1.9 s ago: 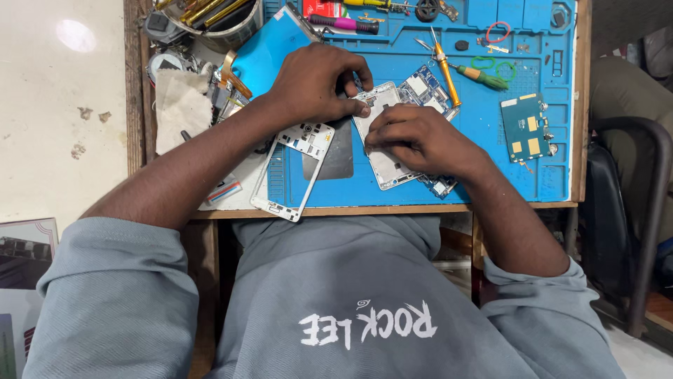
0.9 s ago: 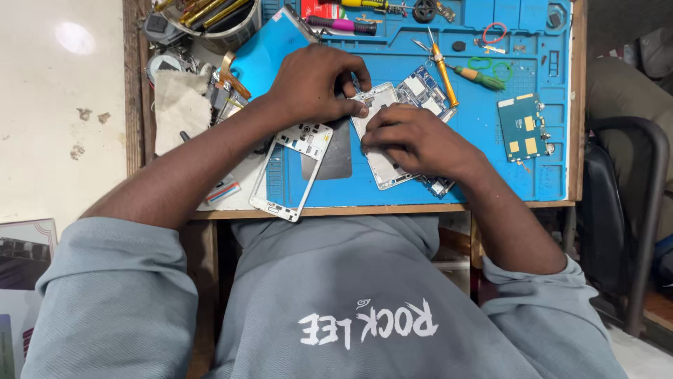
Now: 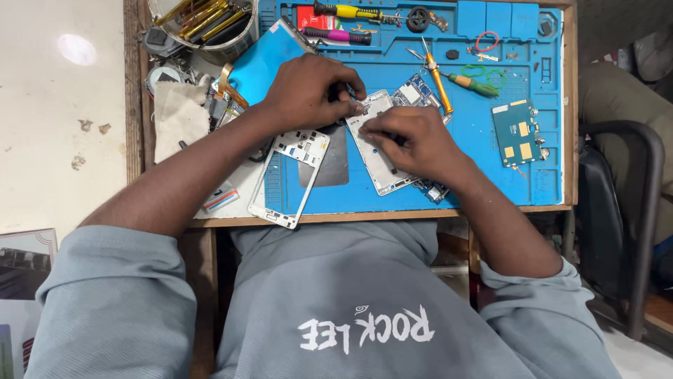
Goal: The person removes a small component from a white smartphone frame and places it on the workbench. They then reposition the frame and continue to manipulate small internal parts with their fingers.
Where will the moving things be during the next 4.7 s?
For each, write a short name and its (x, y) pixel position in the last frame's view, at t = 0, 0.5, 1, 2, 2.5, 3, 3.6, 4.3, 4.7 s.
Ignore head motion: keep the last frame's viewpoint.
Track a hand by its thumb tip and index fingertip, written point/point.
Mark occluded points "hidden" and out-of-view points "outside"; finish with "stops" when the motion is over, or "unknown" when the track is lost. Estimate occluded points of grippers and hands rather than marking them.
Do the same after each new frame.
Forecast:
right hand: (371, 138)/(365, 131) (362, 129)/(359, 121) (361, 133)/(359, 123) (362, 131)/(363, 125) (370, 157)/(367, 150) (368, 139)/(365, 130) stops

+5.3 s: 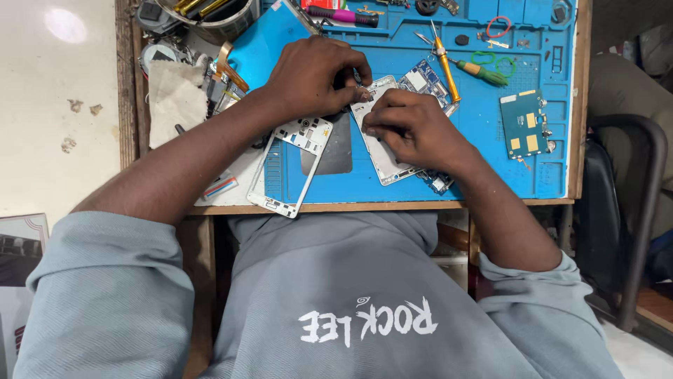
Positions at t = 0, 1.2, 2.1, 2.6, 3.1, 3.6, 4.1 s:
left hand: (367, 101)/(363, 82) (365, 98)/(361, 84) (359, 92)/(365, 88) (358, 96)/(361, 91) (360, 90)/(364, 85) (345, 115)/(373, 83) (371, 107)/(376, 81)
right hand: (378, 132)/(368, 125) (376, 121)/(372, 113) (368, 114)/(368, 103) (365, 125)/(368, 112) (366, 132)/(369, 116) (380, 136)/(382, 125) (387, 134)/(389, 124)

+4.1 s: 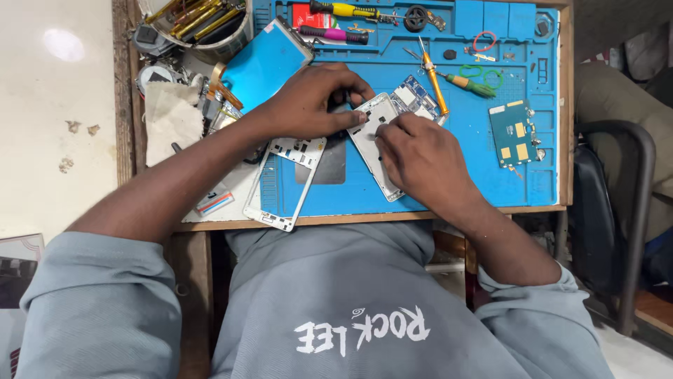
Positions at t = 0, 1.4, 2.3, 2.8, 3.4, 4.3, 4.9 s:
white smartphone frame with metal plate: (386, 146) (403, 122) (416, 91) (423, 109) (401, 110) (398, 113) (393, 109)
left hand: (362, 122)/(367, 97) (355, 130)/(370, 81) (357, 89)/(366, 62) (371, 95)/(361, 122) (370, 80)/(370, 102) (369, 107)/(368, 119) (371, 107)/(376, 104)
right hand: (378, 147)/(380, 138) (393, 132)/(397, 119) (493, 78)/(500, 81) (503, 64)/(510, 62) (449, 85)/(457, 81) (433, 104)/(438, 100) (431, 105)/(437, 100)

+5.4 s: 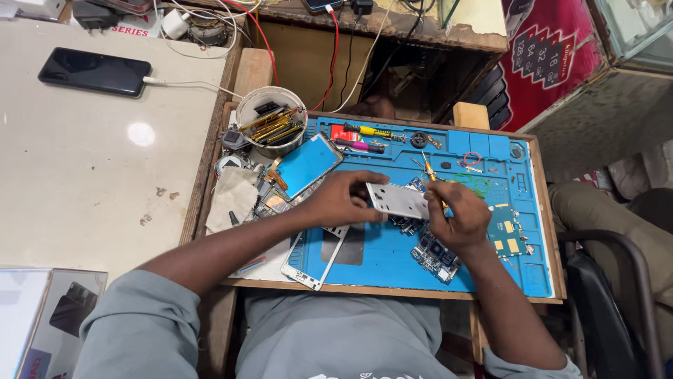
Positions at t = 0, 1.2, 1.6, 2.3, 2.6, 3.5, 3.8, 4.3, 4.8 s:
white smartphone frame with metal plate: (402, 201) (401, 224) stops
left hand: (380, 218)/(385, 182) (371, 252)/(399, 180) (371, 252)/(399, 178) (368, 252)/(397, 180) (368, 252)/(396, 179) (369, 249)/(398, 181) (368, 248)/(398, 181) (369, 244)/(401, 185) (369, 243)/(402, 185)
right hand: (431, 192)/(431, 185) (382, 222)/(376, 205) (388, 230)/(376, 216) (387, 228)/(376, 217) (391, 232)/(377, 225) (389, 233)/(376, 224) (389, 246)/(373, 232) (388, 238)/(373, 227) (387, 235)/(374, 225)

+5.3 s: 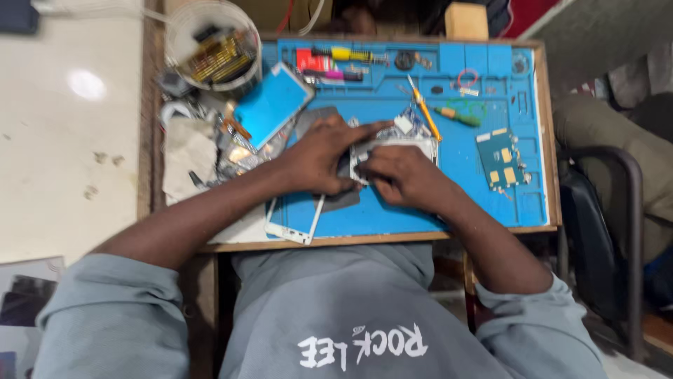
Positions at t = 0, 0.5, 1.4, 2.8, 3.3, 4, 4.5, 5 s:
left hand: (354, 189)/(388, 123) (354, 188)/(394, 120) (352, 188)/(395, 134) (350, 191)/(388, 112) (352, 193)/(386, 104) (354, 196)/(385, 103) (355, 197)/(380, 96) (357, 198)/(379, 94)
right hand: (376, 181)/(360, 172) (376, 188)/(365, 178) (371, 182)/(360, 176) (364, 178)/(362, 172) (362, 166)/(362, 160) (358, 156)/(359, 147) (369, 153)/(376, 151) (366, 149)/(373, 149)

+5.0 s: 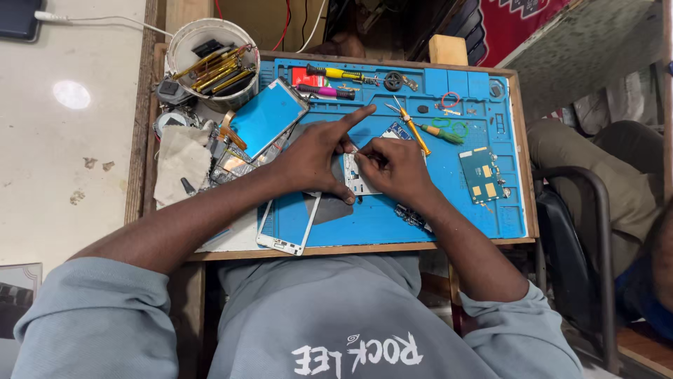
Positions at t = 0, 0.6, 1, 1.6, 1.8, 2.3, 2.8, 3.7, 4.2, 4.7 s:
white smartphone frame with metal plate: (383, 174) (384, 173) (384, 173) (385, 165) (382, 158) (383, 182) (375, 210) (378, 214) (373, 188) (372, 186)
left hand: (352, 206)/(374, 106) (351, 205)/(373, 116) (348, 202)/(365, 130) (354, 198)/(356, 145) (356, 194)/(354, 141) (368, 176)/(368, 164) (365, 183)/(363, 186) (364, 192)/(363, 198) (365, 178)/(364, 162) (368, 170)/(364, 160)
right hand: (360, 159)/(366, 158) (374, 158)/(381, 157) (410, 152)/(413, 150) (421, 121)/(420, 119) (421, 118)/(422, 116) (401, 126)/(403, 122) (378, 157)/(378, 149) (373, 168)/(374, 159) (389, 135)/(391, 129) (383, 138)/(384, 133)

